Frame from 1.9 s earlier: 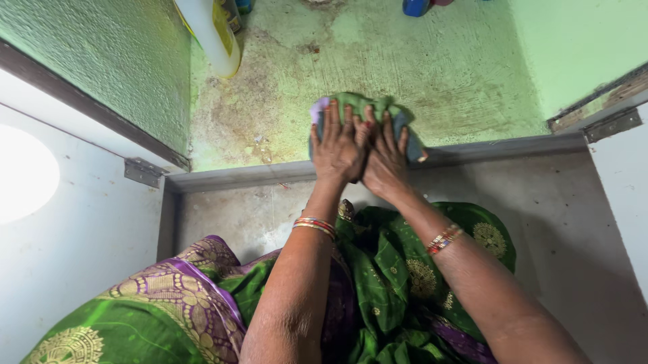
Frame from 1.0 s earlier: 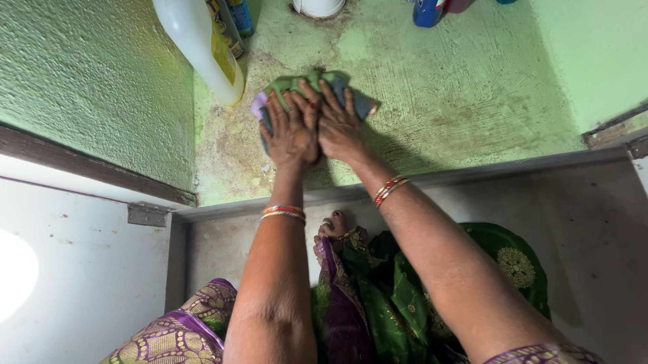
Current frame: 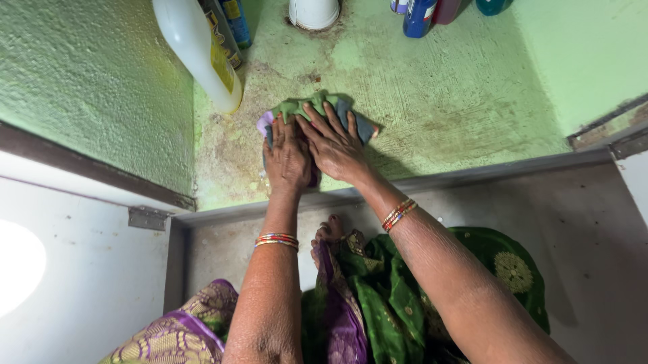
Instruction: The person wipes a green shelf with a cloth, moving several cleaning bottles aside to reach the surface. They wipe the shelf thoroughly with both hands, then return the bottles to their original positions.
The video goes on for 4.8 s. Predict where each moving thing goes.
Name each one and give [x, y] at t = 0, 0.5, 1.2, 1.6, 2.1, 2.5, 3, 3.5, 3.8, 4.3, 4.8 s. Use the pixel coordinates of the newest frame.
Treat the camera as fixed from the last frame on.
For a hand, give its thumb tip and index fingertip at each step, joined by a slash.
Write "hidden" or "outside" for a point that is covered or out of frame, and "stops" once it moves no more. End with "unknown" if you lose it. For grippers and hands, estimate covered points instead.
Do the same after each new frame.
green, grey and purple cloth: [314, 129] [303, 86] [349, 53] [385, 75] [379, 136] [352, 120] [375, 86] [436, 81] [461, 119] [409, 175] [377, 169]
left hand: [303, 138]/[289, 113] [298, 94]/[281, 73] [346, 55]/[331, 35] [375, 80]/[366, 53] [365, 144]/[362, 111] [337, 132]/[331, 100] [363, 94]/[357, 68] [425, 87]/[421, 58] [445, 124]/[447, 92] [390, 186]/[394, 152] [366, 173]/[360, 145]
right hand: [311, 145]/[299, 116] [303, 97]/[290, 73] [347, 58]/[340, 38] [381, 80]/[376, 57] [371, 146]/[373, 116] [345, 132]/[344, 102] [368, 96]/[366, 69] [430, 90]/[429, 63] [454, 127]/[457, 96] [397, 189]/[404, 157] [372, 174]/[370, 145]

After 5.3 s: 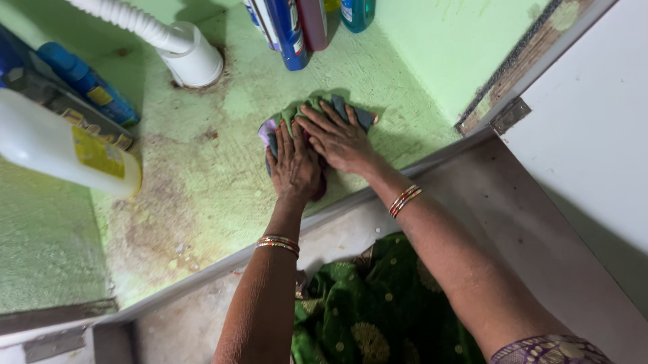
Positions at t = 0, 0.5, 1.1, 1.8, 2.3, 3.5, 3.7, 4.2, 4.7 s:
green, grey and purple cloth: [314, 136] [340, 86] [374, 91] [395, 159] [315, 212] [408, 139] [403, 132] [325, 161] [381, 154]
left hand: [311, 149]/[293, 121] [339, 102]/[320, 76] [367, 105]/[367, 75] [389, 170]/[396, 139] [302, 228]/[306, 196] [402, 143]/[403, 115] [392, 134]/[395, 108] [319, 174]/[310, 139] [370, 164]/[365, 131]
right hand: [311, 142]/[299, 118] [333, 96]/[323, 72] [372, 93]/[375, 67] [393, 162]/[404, 134] [319, 216]/[315, 187] [409, 132]/[416, 108] [402, 122]/[407, 98] [318, 160]/[317, 132] [374, 153]/[376, 124]

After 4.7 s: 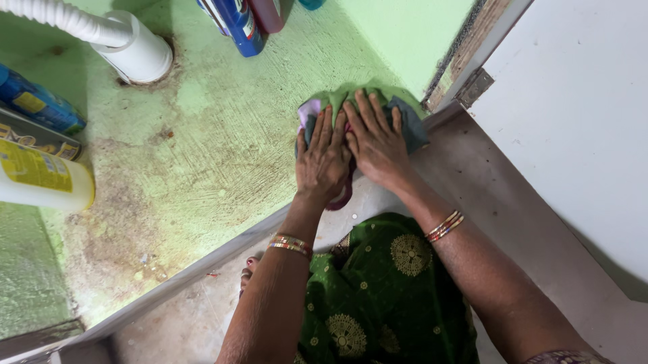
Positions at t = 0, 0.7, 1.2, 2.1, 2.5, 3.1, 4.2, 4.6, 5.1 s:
green, grey and purple cloth: [356, 133] [312, 91] [332, 139] [324, 58] [292, 75] [213, 93] [148, 142] [143, 181] [181, 226]
left hand: [346, 145]/[339, 111] [303, 100]/[294, 72] [322, 151]/[313, 122] [318, 73]/[304, 36] [284, 87]/[270, 54] [198, 95]/[191, 73] [136, 146]/[114, 129] [132, 193]/[106, 175] [174, 239]/[143, 220]
right hand: [349, 133]/[349, 103] [304, 91]/[301, 63] [326, 145]/[320, 114] [319, 53]/[312, 28] [285, 73]/[277, 48] [203, 93]/[199, 66] [142, 145]/[123, 122] [137, 189]/[113, 166] [172, 239]/[145, 216]

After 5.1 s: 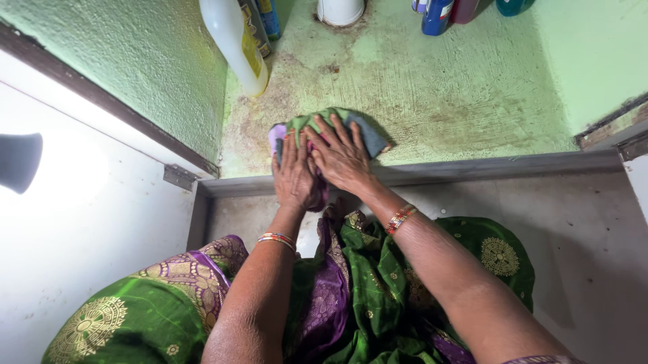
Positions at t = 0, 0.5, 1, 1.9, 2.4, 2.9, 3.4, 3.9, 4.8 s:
green, grey and purple cloth: [324, 148] [346, 143] [272, 131] [332, 170] [385, 169] [275, 151] [283, 132] [346, 134] [321, 98]
left hand: [313, 154]/[302, 129] [331, 148]/[323, 123] [261, 133]/[250, 115] [321, 187]/[307, 162] [374, 173]/[365, 155] [264, 141]/[253, 136] [280, 130]/[261, 120] [350, 130]/[326, 111] [321, 95]/[299, 82]
right hand: [315, 153]/[308, 127] [332, 148]/[331, 119] [260, 135]/[255, 111] [325, 183]/[313, 162] [391, 187]/[373, 155] [270, 171]/[257, 139] [279, 141]/[266, 118] [342, 139]/[333, 110] [320, 102]/[308, 81]

